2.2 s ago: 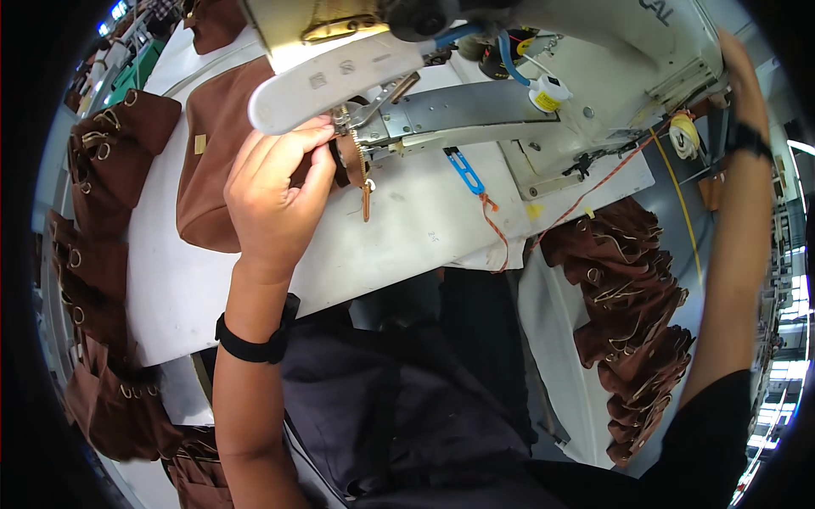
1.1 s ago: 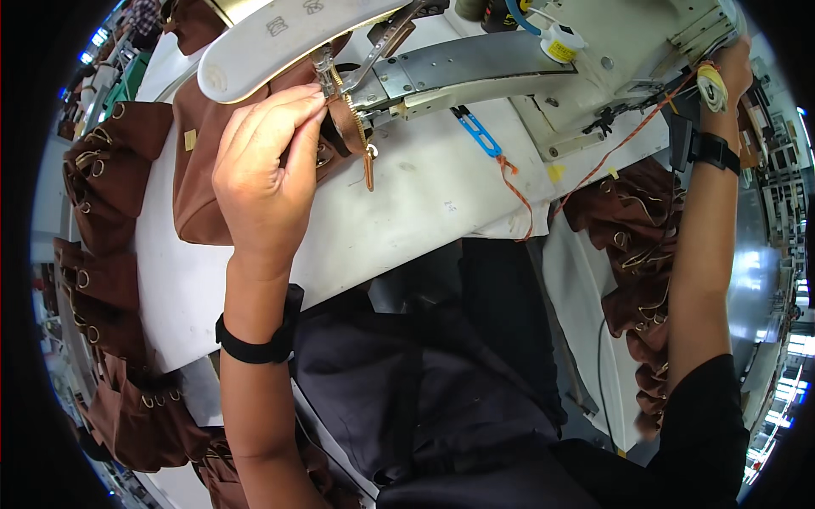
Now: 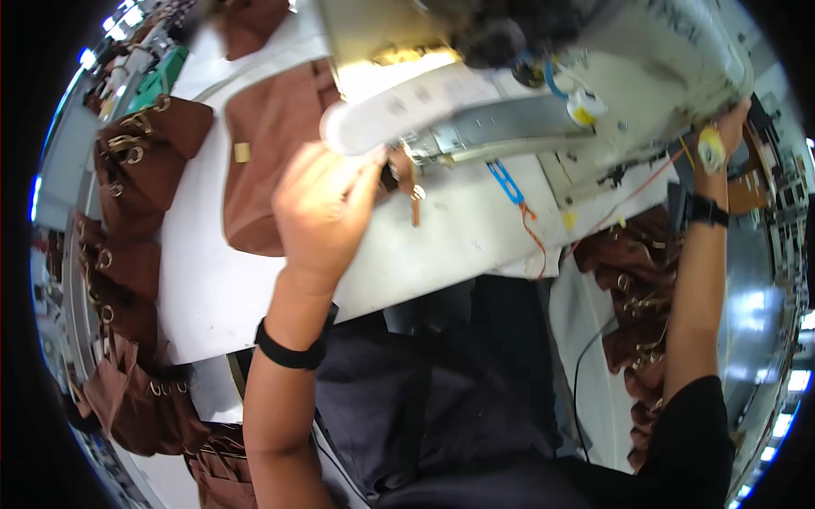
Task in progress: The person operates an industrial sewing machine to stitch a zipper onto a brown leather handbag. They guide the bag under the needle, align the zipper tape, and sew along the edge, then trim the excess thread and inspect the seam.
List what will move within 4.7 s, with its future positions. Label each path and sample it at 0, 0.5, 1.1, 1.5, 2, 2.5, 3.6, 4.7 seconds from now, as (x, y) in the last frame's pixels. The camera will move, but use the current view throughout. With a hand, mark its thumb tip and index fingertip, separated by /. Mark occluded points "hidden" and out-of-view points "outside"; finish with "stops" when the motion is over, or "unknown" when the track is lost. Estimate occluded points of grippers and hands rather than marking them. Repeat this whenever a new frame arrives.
brown leather handbag with zipper: (280, 146) (284, 151) (307, 150) (315, 169) (307, 211) (337, 253) (377, 284) (380, 294)
left hand: (374, 159)/(378, 147) (388, 156)/(390, 143) (332, 150)/(348, 124) (394, 136)/(422, 100) (388, 146)/(390, 128) (378, 138)/(385, 133) (358, 153)/(370, 153) (353, 178)/(349, 180)
right hand: (731, 92)/(735, 92) (741, 67)/(731, 64) (655, 209)/(638, 203) (451, 140)/(436, 136) (432, 134)/(428, 139) (444, 185)/(440, 153) (460, 117)/(453, 105) (416, 208)/(398, 204)

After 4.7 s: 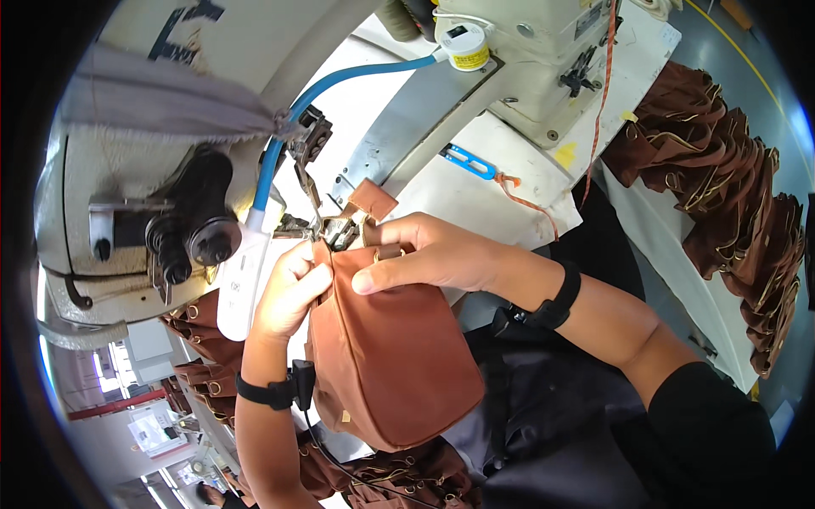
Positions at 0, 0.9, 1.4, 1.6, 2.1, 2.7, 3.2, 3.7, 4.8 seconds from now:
brown leather handbag with zipper: (388, 344) (400, 337) (396, 335) (392, 332) (390, 320) (387, 323) (392, 319) (383, 317) (380, 315)
left hand: (326, 262)/(329, 260) (353, 262)/(344, 257) (340, 252)/(342, 244) (342, 247)/(341, 247) (345, 250)/(335, 225) (342, 244)/(324, 212) (342, 247)/(321, 215) (337, 244)/(313, 200) (333, 244)/(315, 205)
right hand: (360, 279)/(357, 273) (366, 262)/(352, 254) (356, 252)/(347, 249) (357, 246)/(375, 252) (355, 221)/(368, 213) (346, 233)/(341, 227) (353, 215)/(373, 200) (344, 216)/(372, 197) (345, 221)/(366, 189)

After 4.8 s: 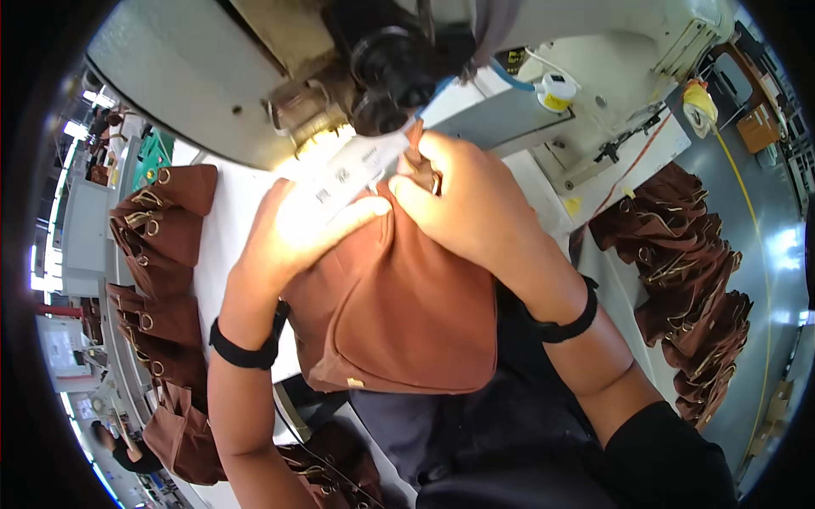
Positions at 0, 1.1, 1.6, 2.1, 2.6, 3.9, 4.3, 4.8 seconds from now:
brown leather handbag with zipper: (395, 290) (345, 256) (327, 232) (313, 233) (314, 243) (309, 225) (298, 245) (297, 261)
left hand: (377, 204)/(370, 161) (383, 345)/(365, 247) (383, 258)/(357, 209) (391, 251)/(363, 207) (397, 258)/(373, 210) (373, 227)/(364, 202) (376, 236)/(352, 207) (381, 238)/(361, 223)
right hand: (397, 187)/(420, 168) (399, 218)/(390, 239) (402, 196)/(390, 196) (387, 217)/(403, 237) (411, 227)/(386, 221) (398, 229)/(389, 211) (391, 242)/(381, 237) (404, 245)/(375, 229)

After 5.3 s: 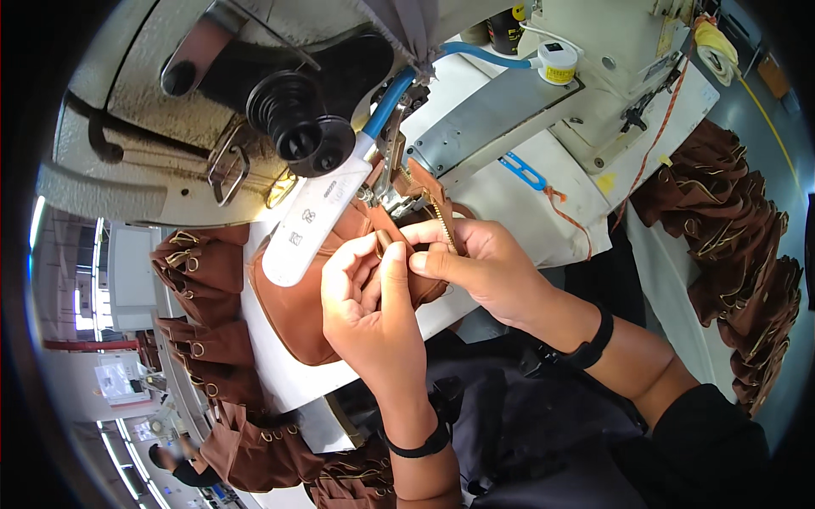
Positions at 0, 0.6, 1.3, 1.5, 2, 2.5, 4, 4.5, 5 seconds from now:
brown leather handbag with zipper: (325, 280) (333, 268) (328, 258) (320, 256) (314, 263) (323, 254) (302, 246) (296, 244) (299, 237)
left hand: (394, 250)/(374, 240) (377, 229)/(363, 222) (367, 220)/(362, 219) (367, 218)/(361, 217) (362, 209)/(354, 208) (410, 267)/(396, 239) (391, 258)/(381, 221) (386, 255)/(388, 212) (384, 252)/(391, 214)
right hand: (420, 257)/(394, 247) (406, 231)/(397, 233) (398, 222)/(405, 240) (396, 220)/(405, 237) (394, 213)/(406, 228) (417, 238)/(399, 230) (412, 199)/(428, 230) (415, 189)/(428, 218) (418, 173)/(398, 186)

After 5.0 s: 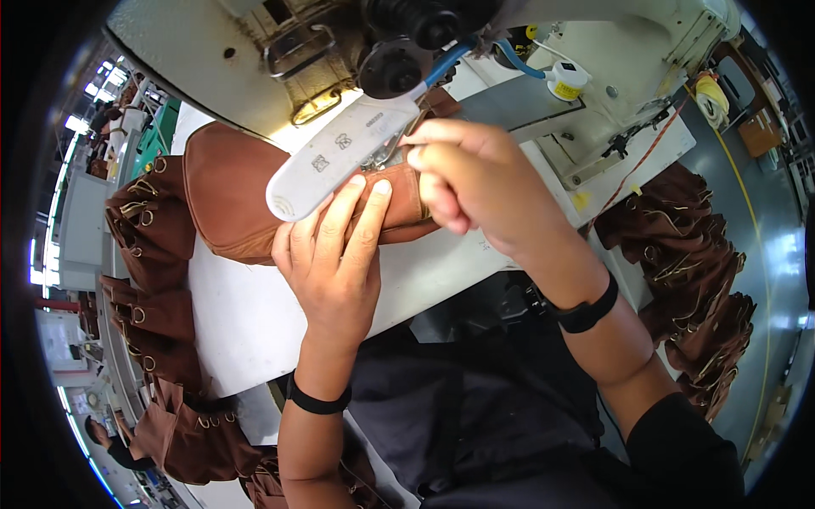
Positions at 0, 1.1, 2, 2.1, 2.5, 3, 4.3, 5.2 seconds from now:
brown leather handbag with zipper: (280, 193) (275, 196) (272, 198) (265, 197) (269, 199) (389, 144) (402, 131) (393, 129)
left hand: (362, 228)/(382, 188) (365, 227)/(382, 184) (365, 242)/(382, 178) (366, 240)/(383, 177) (369, 252)/(379, 186) (397, 223)/(352, 172) (384, 211)/(366, 177) (376, 212)/(365, 177)
right hand: (423, 149)/(399, 158) (401, 165)/(409, 172) (409, 160)/(417, 174) (408, 159)/(417, 174) (410, 159)/(409, 152) (400, 227)/(396, 178) (385, 185)/(396, 215) (383, 183)/(397, 214)

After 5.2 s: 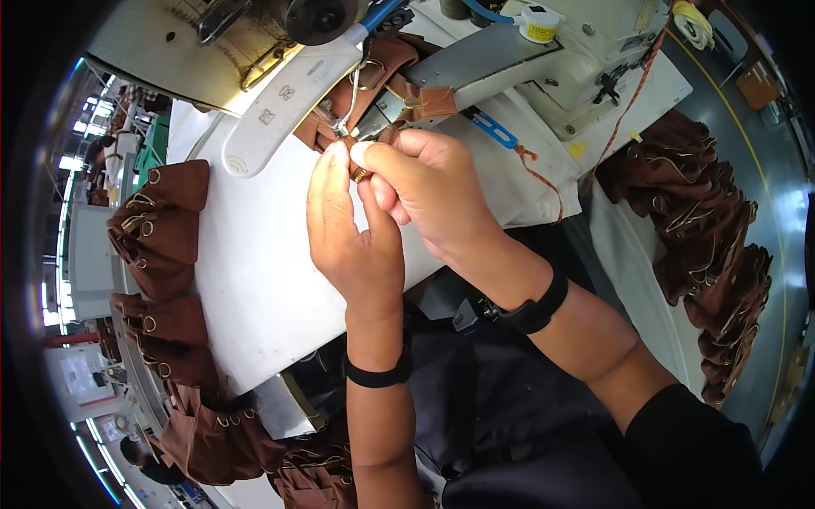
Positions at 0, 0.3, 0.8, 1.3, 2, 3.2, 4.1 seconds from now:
brown leather handbag with zipper: (363, 95) (367, 94) (375, 97) (375, 88) (369, 90) (300, 109) (300, 81)
left hand: (359, 181)/(342, 148) (355, 186)/(342, 153) (354, 188)/(343, 150) (357, 184)/(339, 150) (365, 181)/(342, 145) (330, 182)/(305, 110) (339, 128)/(341, 100)

